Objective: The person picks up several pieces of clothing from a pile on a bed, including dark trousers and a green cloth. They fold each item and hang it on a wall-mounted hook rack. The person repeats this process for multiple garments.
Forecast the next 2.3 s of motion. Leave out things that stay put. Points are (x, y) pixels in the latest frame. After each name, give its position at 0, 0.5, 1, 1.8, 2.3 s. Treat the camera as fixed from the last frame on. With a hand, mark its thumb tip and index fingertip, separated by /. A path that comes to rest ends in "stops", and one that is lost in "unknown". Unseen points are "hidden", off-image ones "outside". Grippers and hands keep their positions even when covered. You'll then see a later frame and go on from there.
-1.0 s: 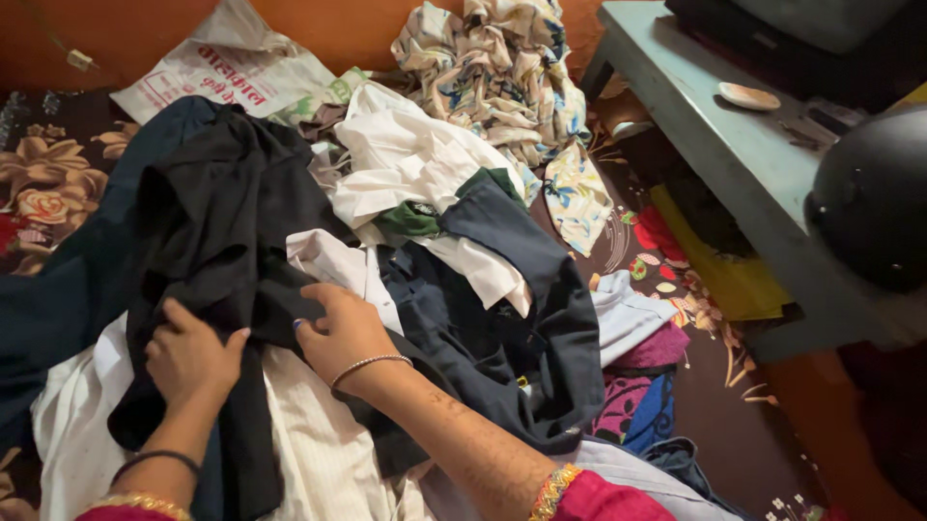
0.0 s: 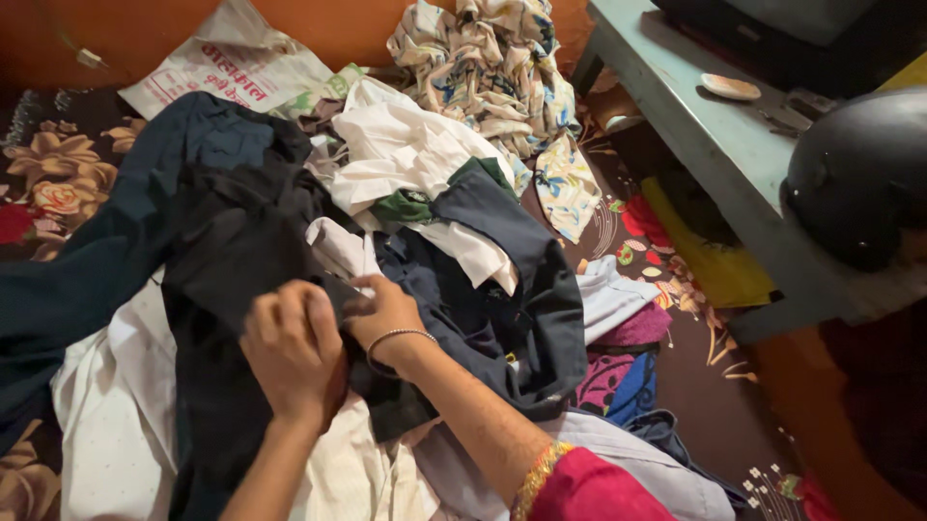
black trousers: (239, 297) (243, 327) (246, 309) (255, 279) (248, 286)
dark teal trousers: (123, 232) (123, 232) (123, 232) (123, 232) (189, 145)
left hand: (333, 298)/(319, 294) (290, 301)/(266, 254) (246, 269)/(147, 244) (216, 239)/(175, 243) (173, 191)/(176, 204)
right hand: (351, 319)/(352, 289) (268, 367)/(262, 354) (261, 261)/(254, 250) (245, 240)/(253, 203) (252, 219)/(262, 191)

